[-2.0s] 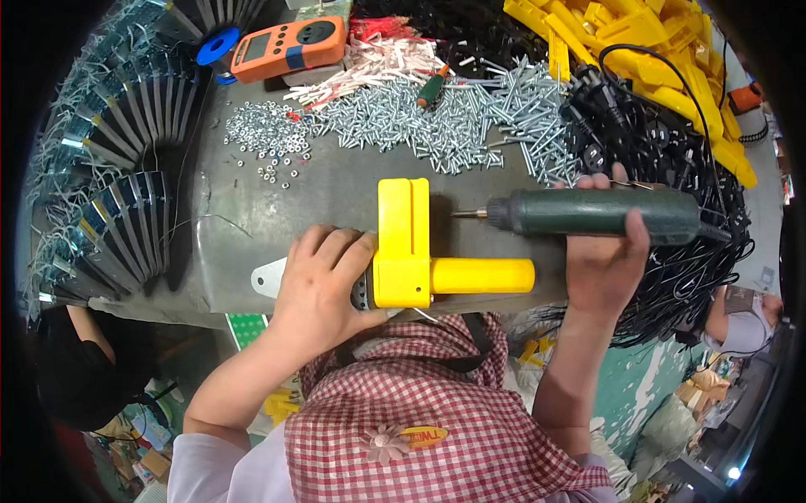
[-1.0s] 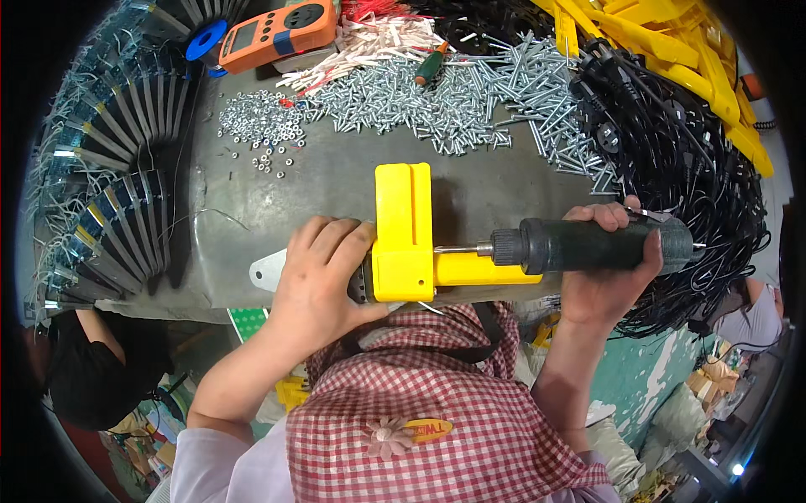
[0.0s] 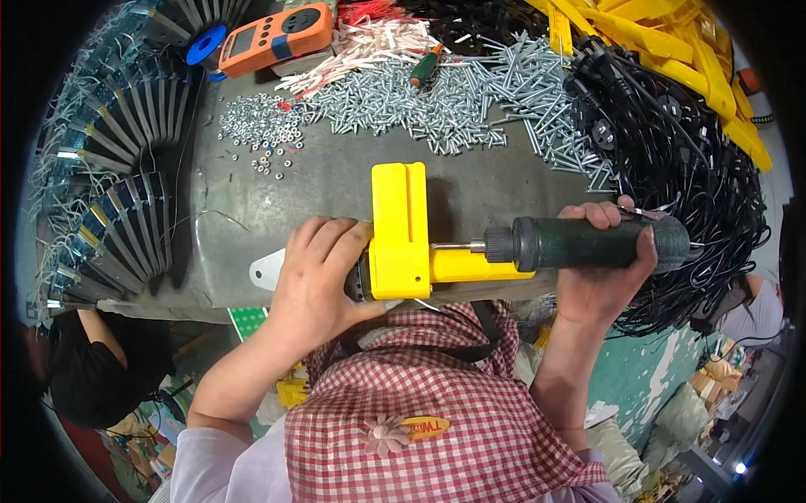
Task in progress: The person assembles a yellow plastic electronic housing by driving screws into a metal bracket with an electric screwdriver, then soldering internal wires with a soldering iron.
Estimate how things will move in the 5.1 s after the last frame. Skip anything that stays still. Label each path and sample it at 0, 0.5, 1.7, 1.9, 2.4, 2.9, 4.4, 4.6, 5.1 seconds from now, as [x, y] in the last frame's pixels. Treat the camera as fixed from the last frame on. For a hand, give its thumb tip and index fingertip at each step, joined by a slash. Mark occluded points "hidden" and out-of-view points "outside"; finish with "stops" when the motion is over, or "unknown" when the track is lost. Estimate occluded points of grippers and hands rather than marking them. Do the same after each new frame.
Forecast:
yellow plastic housing with metal bracket: [401, 263] [402, 259] [396, 263] [399, 265] [403, 261] [394, 228] stops
dark green electric screwdriver: [579, 243] [562, 237] [563, 237] [570, 238] [572, 235] [582, 244] [566, 244] stops
left hand: [372, 298]/[366, 229] [310, 227]/[292, 195] [335, 265]/[328, 252] [331, 266]/[330, 252] [342, 268]/[341, 255] [360, 256]/[326, 192] [341, 278]/[323, 277] [342, 283]/[329, 277] [347, 283]/[344, 266]
right hand: [651, 235]/[631, 202] [629, 225]/[610, 194] [635, 229]/[614, 196] [639, 229]/[620, 195] [642, 228]/[622, 195] [655, 237]/[636, 193] [638, 232]/[615, 201] stops

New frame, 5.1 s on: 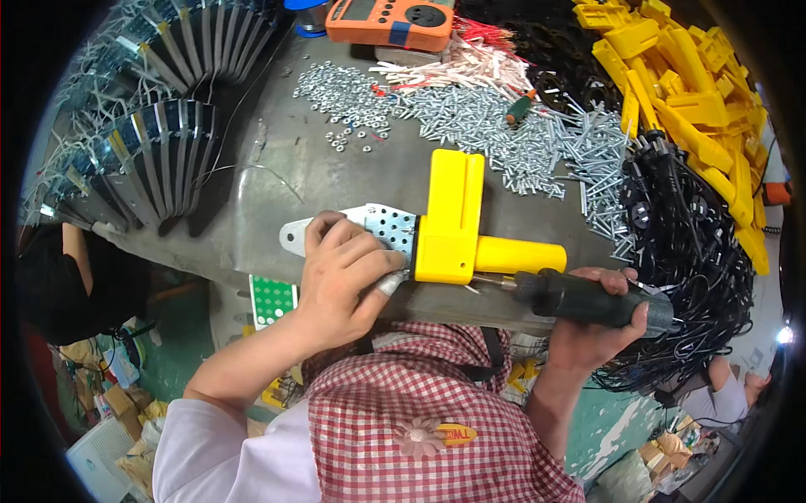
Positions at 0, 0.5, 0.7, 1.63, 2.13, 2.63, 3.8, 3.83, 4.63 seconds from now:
yellow plastic housing with metal bracket: [447, 246] [406, 235] [406, 222] [474, 282] [442, 277] [417, 296] stops
dark green electric screwdriver: [589, 301] [706, 302] [782, 259] [755, 212] stops
black power cord with plug: hidden hidden hidden [741, 302] [681, 261] [668, 243] [666, 237] [666, 237] [666, 231]
white insulating sleeve: hidden hidden hidden hidden hidden hidden [451, 215] [454, 214] [481, 241]
left hand: [393, 282]/[397, 265] [370, 268]/[366, 232] [357, 260]/[361, 205] [510, 341]/[568, 304] [486, 297]/[535, 278] [433, 87]/[450, 75] [453, 234]/[444, 209] [454, 234]/[446, 210] [473, 264]/[464, 245]
right hand: [646, 305]/[636, 276] [745, 294]/[716, 256] unknown

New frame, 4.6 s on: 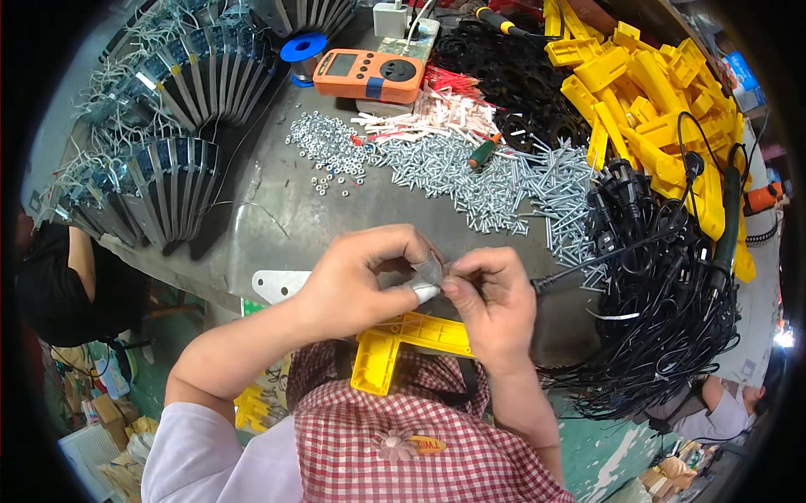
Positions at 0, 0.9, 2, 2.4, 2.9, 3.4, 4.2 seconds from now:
white insulating sleeve: [435, 273] [427, 264] [428, 298] [417, 307] [425, 274] hidden hidden
white insulating sleeve: hidden hidden [366, 239] [394, 249] [427, 253] [428, 263] [459, 234]
left hand: [428, 293]/[420, 276] [392, 197]/[401, 175] [380, 260]/[377, 239] [384, 262]/[384, 245] [413, 277]/[414, 249] [376, 265]/[387, 249] [367, 180]/[367, 172]
right hand: [437, 283]/[457, 257] [444, 258]/[443, 252] [441, 282]/[450, 275] [428, 294]/[436, 284] [448, 263]/[454, 244] [431, 272]/[434, 256] [434, 235]/[437, 227]

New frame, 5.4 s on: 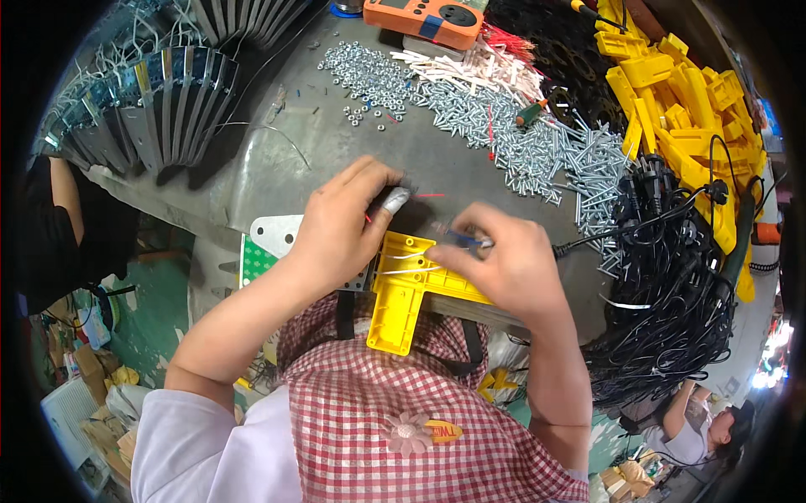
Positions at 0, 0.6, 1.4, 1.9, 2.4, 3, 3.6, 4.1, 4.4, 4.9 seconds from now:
black power cord with plug: [636, 226] [638, 225] [636, 222] [640, 215] [647, 217] [639, 215] [640, 216] [647, 212] stops
indicator light with red leads: [409, 196] [449, 224] [456, 227] [458, 224] hidden hidden hidden hidden hidden hidden
left hand: [382, 198]/[399, 182] [410, 224]/[424, 207] [430, 231]/[427, 217] [433, 238]/[436, 217] [429, 204]/[428, 191] [425, 205]/[429, 186] [424, 224]/[426, 150] [419, 209]/[461, 158] [431, 214]/[437, 132] [432, 198]/[440, 129]
right hand: [452, 227]/[469, 225] [462, 229]/[462, 228] [473, 237]/[475, 227] [474, 236]/[479, 210] [479, 197]/[482, 195] [464, 205]/[467, 201] [456, 211]/[457, 208] [471, 208]/[479, 196] [465, 208]/[464, 195] [462, 187]/[464, 178]

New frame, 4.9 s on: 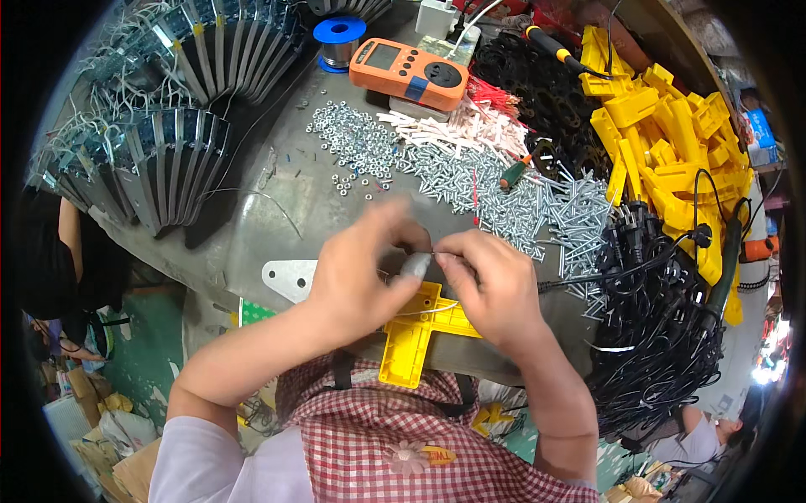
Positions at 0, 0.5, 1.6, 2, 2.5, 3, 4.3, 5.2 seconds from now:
black power cord with plug: [623, 273] [623, 276] [604, 281] [615, 273] [608, 279] stops
indicator light with red leads: hidden [392, 283] [409, 254] [413, 248] [410, 244] hidden hidden [404, 275]
strand of solder wire: [262, 194] [262, 194] [262, 194] [262, 194] [262, 194] [262, 194] [262, 194] [382, 256]
left hand: [417, 269]/[422, 205] [393, 299]/[382, 215] [416, 300]/[438, 270] [424, 298]/[426, 287] [420, 291]/[415, 277] [424, 293]/[432, 258] [422, 284]/[421, 229] [378, 235]/[392, 207]
right hand: [444, 258]/[447, 248] [449, 254]/[455, 250] [451, 298]/[456, 288] [458, 206]/[448, 202] [454, 285]/[451, 276] [456, 287]/[458, 280] [446, 271]/[457, 260] [543, 36]/[555, 27]

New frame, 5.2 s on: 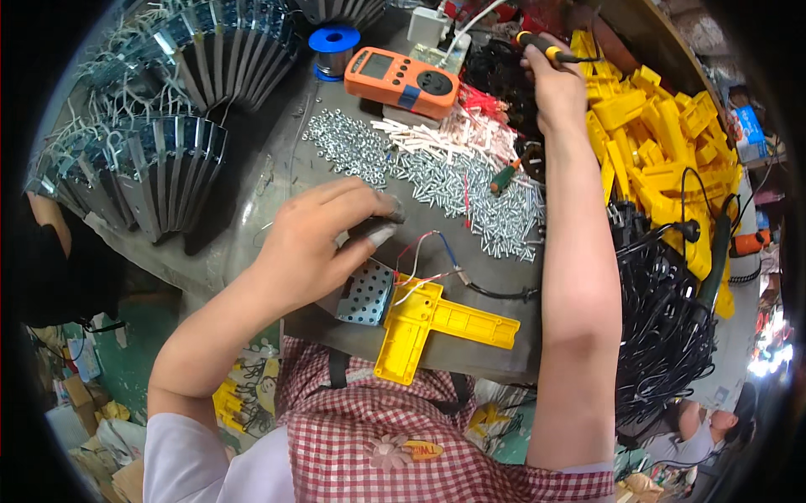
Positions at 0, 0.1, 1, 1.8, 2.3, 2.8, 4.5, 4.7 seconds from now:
black power cord with plug: [621, 255] [621, 255] [621, 255] [621, 255] [621, 255] [621, 255] [618, 282] [609, 287]
black and yellow soldering iron: [542, 47] [600, 66] [517, 170] [517, 167] [506, 177] [511, 180] [533, 48] [533, 48]
white insulating sleeve: [461, 274] [461, 274] [461, 274] [461, 274] [461, 274] [461, 274] hidden [408, 270]
white insulating sleeve: hidden hidden hidden hidden hidden hidden [437, 305] [419, 303]
strand of solder wire: [375, 260] [403, 220] [421, 225] [416, 226] [430, 274] [431, 275] [293, 230] [293, 230]
left hand: [371, 240]/[384, 214] [374, 233]/[392, 214] [381, 225]/[415, 177] [384, 221]/[405, 170] [394, 264]/[423, 217] [396, 268]/[419, 216] [418, 304]/[434, 255] [379, 278]/[375, 225]
right hand: [527, 44]/[539, 35] [564, 59]/[578, 51] [564, 131]/[550, 139] [559, 128]/[545, 139] [542, 131]/[526, 124] [540, 134]/[523, 128] [483, 301]/[480, 292] [428, 283]/[428, 268]

